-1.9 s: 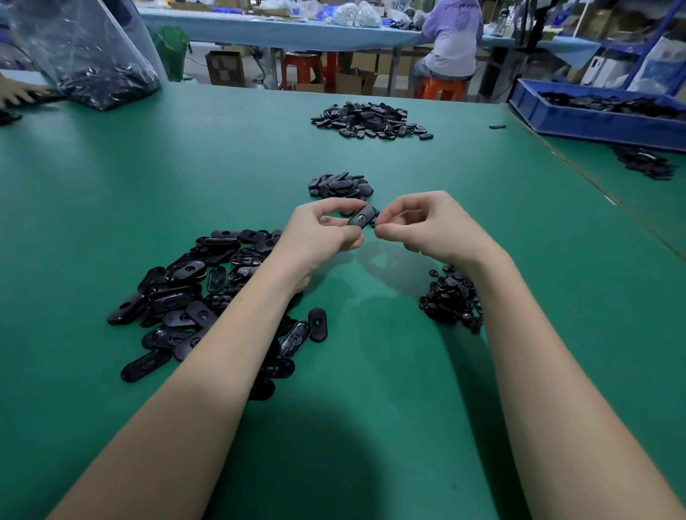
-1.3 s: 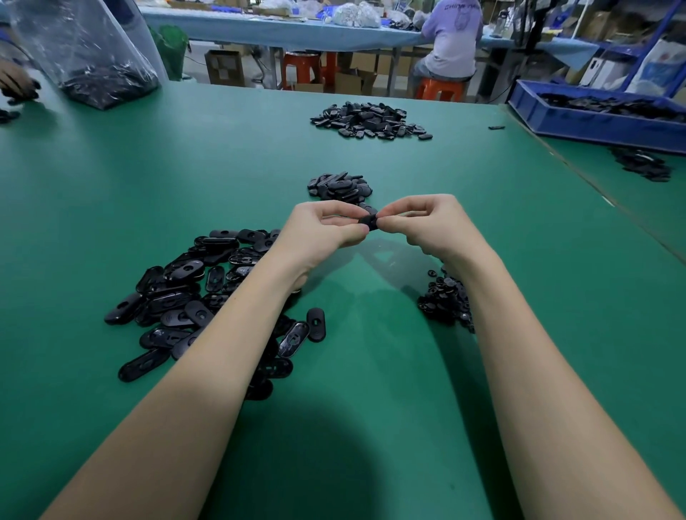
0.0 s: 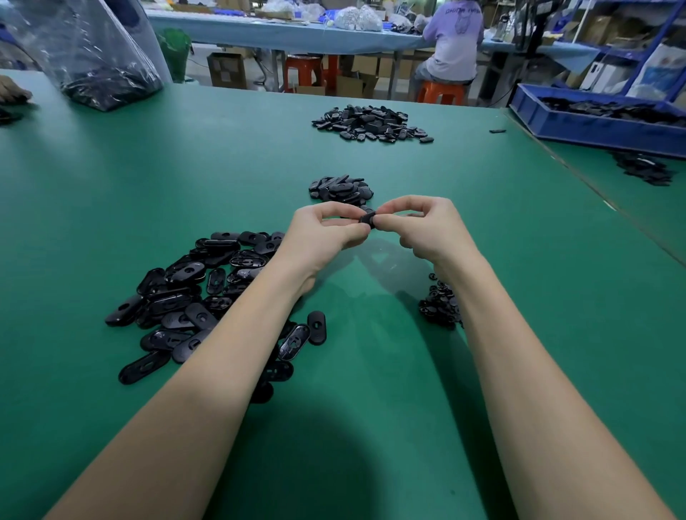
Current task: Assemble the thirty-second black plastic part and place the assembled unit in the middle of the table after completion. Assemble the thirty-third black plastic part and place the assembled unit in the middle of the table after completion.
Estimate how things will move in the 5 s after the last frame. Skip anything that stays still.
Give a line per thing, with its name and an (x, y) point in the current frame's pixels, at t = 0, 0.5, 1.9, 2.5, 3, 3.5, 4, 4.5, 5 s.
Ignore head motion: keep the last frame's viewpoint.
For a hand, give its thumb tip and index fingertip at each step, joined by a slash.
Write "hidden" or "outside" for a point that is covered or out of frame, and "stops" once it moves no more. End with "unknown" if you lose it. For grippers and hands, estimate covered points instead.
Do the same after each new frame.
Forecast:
black oval plastic shell: hidden hidden hidden hidden hidden hidden hidden (299, 224) (344, 228)
left hand: (365, 232)/(364, 219) (365, 234)/(368, 225) (329, 215)/(329, 214) (251, 215)/(251, 224) (291, 216)/(290, 226) (305, 227)/(307, 217) (293, 212)/(302, 203) (307, 226)/(305, 215) (366, 226)/(356, 223)
right hand: (375, 218)/(379, 218) (372, 225)/(378, 226) (368, 213)/(376, 213) (358, 235)/(355, 238) (354, 240)/(350, 245) (354, 241)/(349, 245) (351, 242)/(347, 249) (347, 246)/(346, 253) (376, 241)/(372, 250)

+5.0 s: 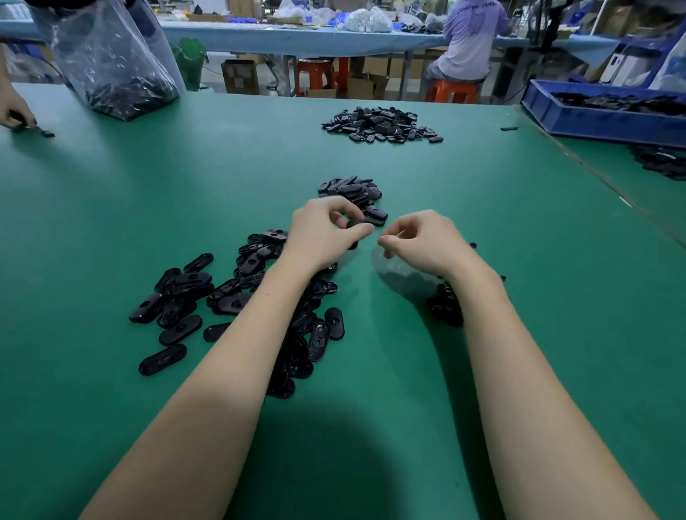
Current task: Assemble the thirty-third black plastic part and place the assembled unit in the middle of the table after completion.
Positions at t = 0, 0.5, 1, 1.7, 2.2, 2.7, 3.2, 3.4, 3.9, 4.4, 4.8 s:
black oval plastic shell: (352, 227) (389, 240) (387, 233) (386, 233) (382, 232) (382, 224) (379, 222) (380, 221) (384, 229) (376, 224) (375, 226)
left hand: (374, 225)/(364, 222) (381, 236)/(392, 235) (378, 237)/(382, 225) (381, 236)/(384, 220) (378, 237)/(378, 222) (383, 232)/(380, 216) (380, 237)/(380, 216) (379, 238)/(381, 216) (384, 243)/(389, 220) (375, 238)/(377, 224) (375, 240)/(375, 228)
right hand: (384, 240)/(379, 249) (439, 281)/(444, 267) (438, 259)/(428, 257) (443, 252)/(437, 245) (436, 247)/(430, 245) (391, 222)/(387, 221) (388, 225)/(389, 219) (393, 228)/(393, 222) (385, 228)/(396, 224) (381, 229)/(388, 229) (383, 233)/(386, 230)

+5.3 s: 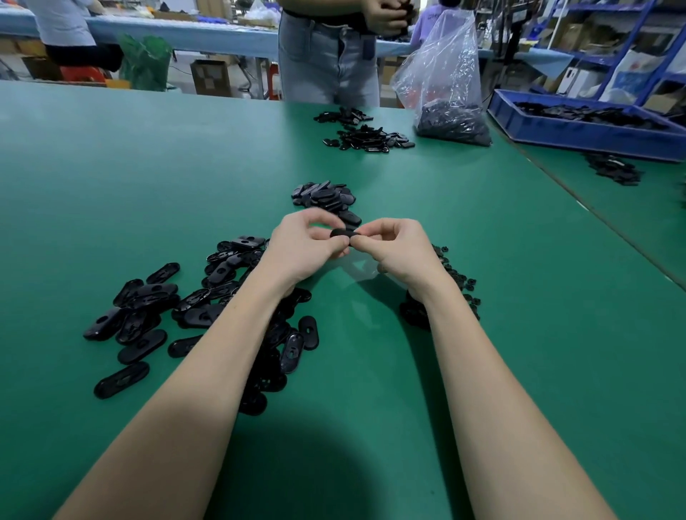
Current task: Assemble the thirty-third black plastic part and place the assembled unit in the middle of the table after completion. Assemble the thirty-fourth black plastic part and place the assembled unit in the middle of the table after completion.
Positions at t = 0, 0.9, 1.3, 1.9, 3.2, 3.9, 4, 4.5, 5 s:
black oval plastic shell: (343, 233) (319, 206) hidden hidden hidden hidden hidden hidden hidden
black oval plastic shell: hidden (298, 264) (334, 253) (353, 255) (347, 253) (349, 252) (350, 252) (350, 256) (351, 243)
left hand: (345, 242)/(344, 229) (322, 210)/(321, 205) (327, 237)/(334, 233) (351, 262)/(348, 250) (346, 260)/(345, 248) (353, 256)/(350, 245) (353, 256)/(352, 245) (334, 253)/(358, 248) (356, 247)/(353, 244)
right hand: (352, 240)/(357, 237) (305, 271)/(308, 256) (344, 249)/(334, 246) (415, 292)/(404, 285) (364, 254)/(358, 253) (352, 251)/(357, 250) (353, 251)/(357, 250) (354, 257)/(366, 256) (355, 250)/(363, 245)

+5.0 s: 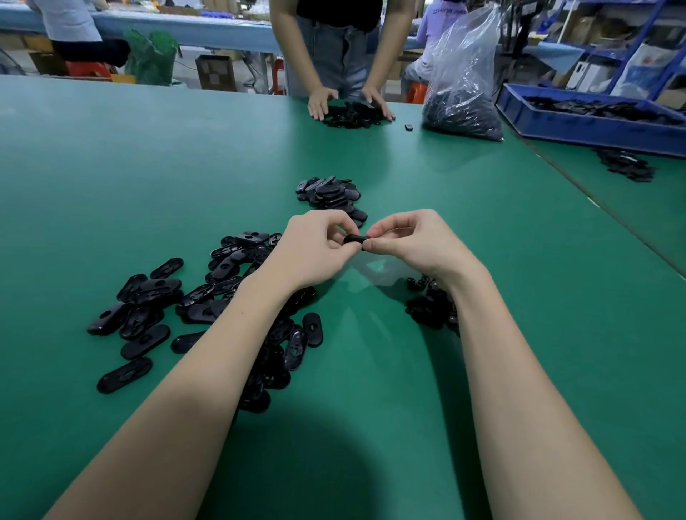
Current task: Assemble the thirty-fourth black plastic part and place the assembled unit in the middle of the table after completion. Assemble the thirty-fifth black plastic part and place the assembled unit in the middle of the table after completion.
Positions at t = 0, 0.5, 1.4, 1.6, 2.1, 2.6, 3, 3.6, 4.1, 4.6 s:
black oval plastic shell: (356, 239) (351, 245) (343, 198) hidden hidden hidden hidden hidden hidden hidden
black oval plastic shell: hidden hidden hidden hidden hidden (339, 252) (364, 248) (359, 251) (359, 247) (355, 245)
left hand: (361, 243)/(358, 240) (354, 247)/(355, 246) (344, 203)/(350, 196) (340, 191)/(350, 188) (317, 226)/(320, 221) (321, 231)/(326, 230) (361, 254)/(363, 238) (351, 253)/(366, 239) (346, 255)/(358, 245) (357, 243)/(365, 241)
right hand: (360, 246)/(368, 241) (358, 249)/(366, 249) (362, 241)/(366, 235) (355, 246)/(357, 246) (307, 270)/(306, 268) (345, 260)/(350, 253) (372, 251)/(373, 243) (410, 267)/(413, 267) (403, 267)/(402, 268) (398, 258)/(389, 256)

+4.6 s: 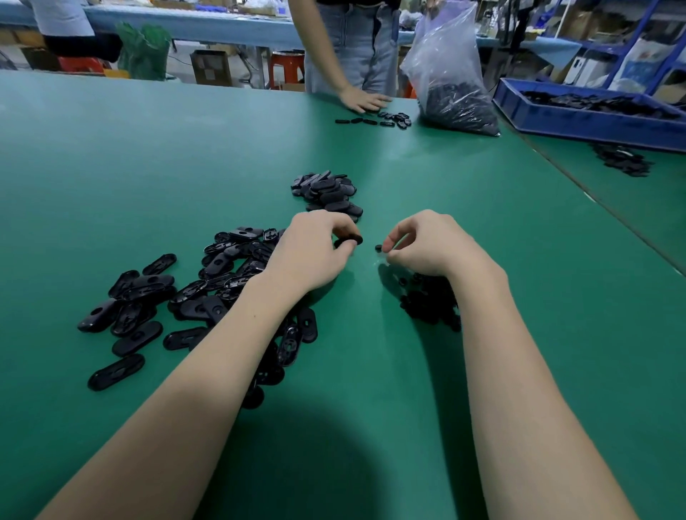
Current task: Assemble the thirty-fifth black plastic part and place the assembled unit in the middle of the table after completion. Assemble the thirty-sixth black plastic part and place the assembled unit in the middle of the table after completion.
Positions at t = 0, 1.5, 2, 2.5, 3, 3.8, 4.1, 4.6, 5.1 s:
black oval plastic shell: (349, 240) (350, 239) (350, 238) (348, 238) (348, 241) (348, 232) (335, 211) (328, 195) hidden
left hand: (352, 238)/(360, 237) (345, 246)/(353, 231) (343, 248)/(354, 235) (345, 240)/(353, 238) (346, 243)/(355, 242) (343, 242)/(349, 224) (330, 216)/(330, 204) (323, 200)/(321, 184) (314, 275)/(293, 253)
right hand: (393, 253)/(384, 251) (362, 241)/(364, 242) (351, 240)/(362, 236) (353, 240)/(362, 242) (355, 246)/(364, 247) (357, 234)/(365, 230) (366, 235)/(371, 231) (365, 239)/(365, 240) (363, 242)/(364, 246)

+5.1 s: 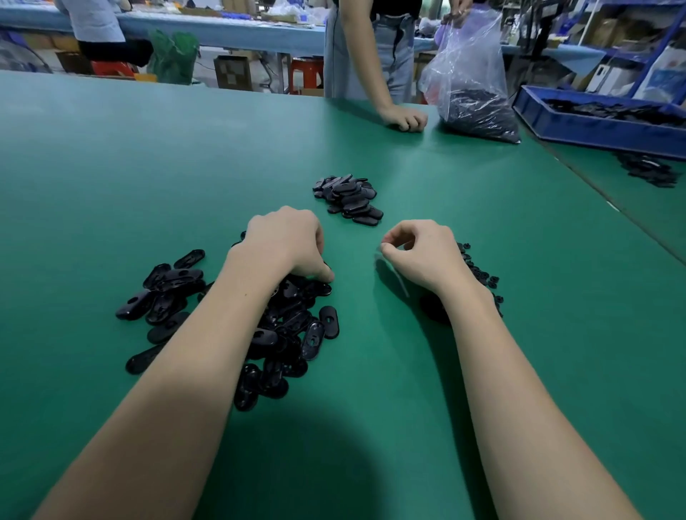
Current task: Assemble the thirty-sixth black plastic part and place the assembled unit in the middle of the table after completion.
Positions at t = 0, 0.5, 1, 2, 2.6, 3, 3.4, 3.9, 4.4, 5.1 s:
black oval plastic shell: hidden (361, 233) (376, 247) (379, 244) (379, 245) (377, 246) (374, 250) (371, 250) (372, 250) (353, 187)
left hand: (335, 274)/(316, 253) (355, 224)/(361, 226) (366, 233)/(378, 233) (378, 253)/(376, 238) (375, 254)/(377, 241) (372, 253)/(377, 240) (374, 250)/(370, 244) (373, 252)/(372, 248) (374, 252)/(371, 253) (351, 188)/(358, 186)
right hand: (384, 244)/(385, 248) (413, 251)/(411, 257) (418, 282)/(418, 274) (391, 240)/(388, 239) (385, 246)/(387, 245) (380, 244)/(386, 239) (377, 253)/(383, 252) (377, 253)/(385, 255) (377, 254)/(386, 255) (380, 253)/(377, 252)

